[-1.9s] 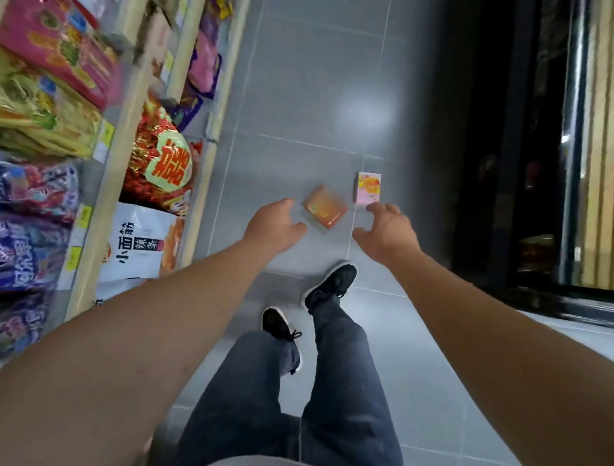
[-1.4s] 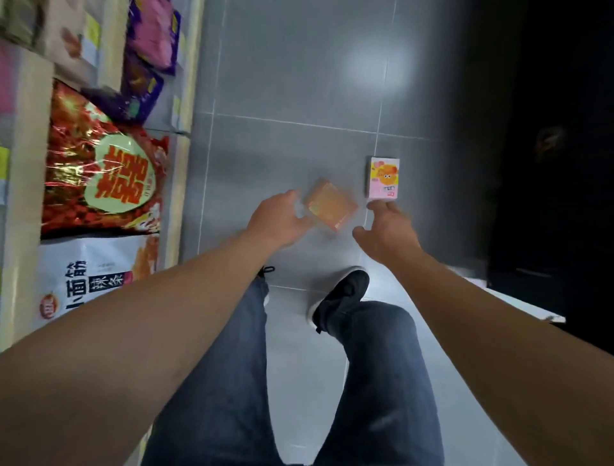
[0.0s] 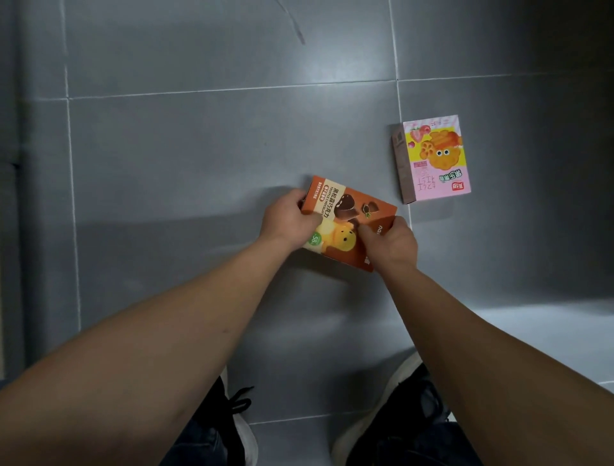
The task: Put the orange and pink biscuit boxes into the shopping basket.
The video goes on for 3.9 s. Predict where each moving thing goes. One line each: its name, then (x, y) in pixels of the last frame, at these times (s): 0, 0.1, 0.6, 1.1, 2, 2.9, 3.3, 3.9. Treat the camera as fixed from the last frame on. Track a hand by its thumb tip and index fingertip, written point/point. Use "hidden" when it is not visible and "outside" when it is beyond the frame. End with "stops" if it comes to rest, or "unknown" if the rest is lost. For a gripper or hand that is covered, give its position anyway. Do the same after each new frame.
orange biscuit box: (346, 222) (345, 213) (327, 171) (328, 164) hidden hidden hidden hidden
pink biscuit box: (433, 159) (433, 159) (429, 152) (402, 163) outside hidden hidden hidden
left hand: (320, 217)/(318, 200) (321, 215)/(315, 187) (310, 180)/(302, 169) (312, 174)/(302, 163) unknown
right hand: (361, 220)/(383, 221) (360, 214)/(383, 212) (409, 162)/(437, 149) (390, 183)/(436, 169) unknown

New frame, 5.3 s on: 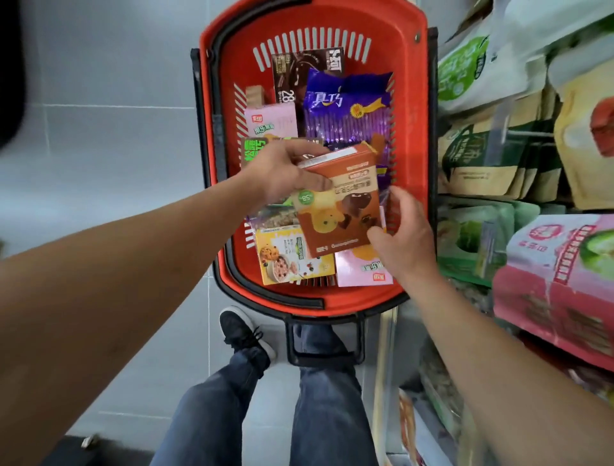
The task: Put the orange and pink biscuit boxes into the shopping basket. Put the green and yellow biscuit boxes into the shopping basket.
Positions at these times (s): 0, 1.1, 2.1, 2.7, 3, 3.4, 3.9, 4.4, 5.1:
orange biscuit box: (340, 200) (348, 128) outside hidden hidden hidden hidden hidden hidden
left hand: (330, 189)/(330, 159) (342, 148)/(335, 131) outside outside outside outside outside outside outside
right hand: (373, 226)/(388, 189) (367, 173)/(373, 155) outside outside outside outside outside outside outside

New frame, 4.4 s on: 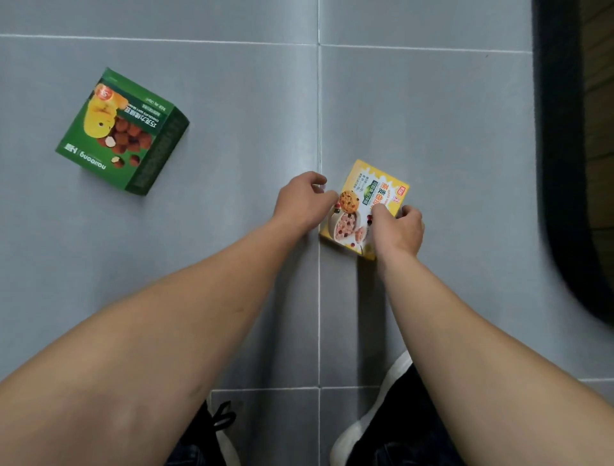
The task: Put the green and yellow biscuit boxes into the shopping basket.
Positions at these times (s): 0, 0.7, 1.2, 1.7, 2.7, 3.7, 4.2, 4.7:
green biscuit box: (123, 132) (123, 132) (122, 128) (172, 155) (157, 196) hidden hidden hidden
yellow biscuit box: (365, 209) (325, 183) (224, 154) (244, 159) (236, 158) hidden hidden hidden
left hand: (333, 196)/(325, 181) (299, 201)/(302, 186) (148, 178)/(109, 139) (157, 168)/(113, 153) (146, 214)/(105, 202) unknown
right hand: (379, 208)/(397, 207) (335, 193)/(349, 170) (235, 152)/(250, 129) (256, 156)/(271, 136) (234, 165)/(256, 151) unknown

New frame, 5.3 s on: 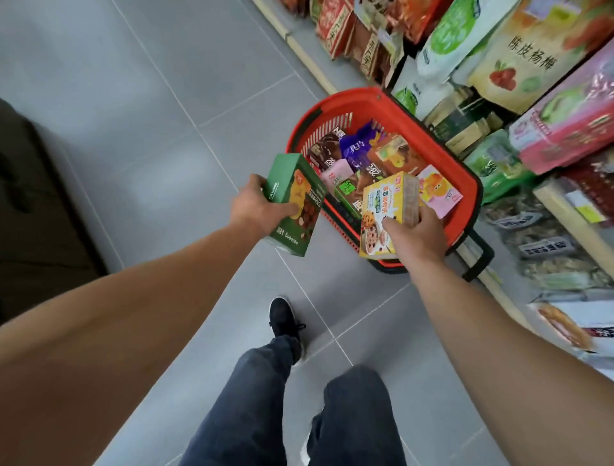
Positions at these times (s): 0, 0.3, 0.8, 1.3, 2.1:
green biscuit box: (295, 203) (303, 166) (322, 135) (328, 145) (334, 143)
yellow biscuit box: (389, 215) (385, 185) (384, 135) (376, 119) (362, 113)
left hand: (298, 205)/(272, 187) (305, 165)/(286, 152) (320, 133)/(304, 123) (320, 138)/(311, 137) (330, 144)/(338, 132)
right hand: (387, 217)/(403, 211) (381, 183)/(398, 189) (386, 131)/(402, 142) (382, 119)/(393, 131) (359, 132)/(368, 128)

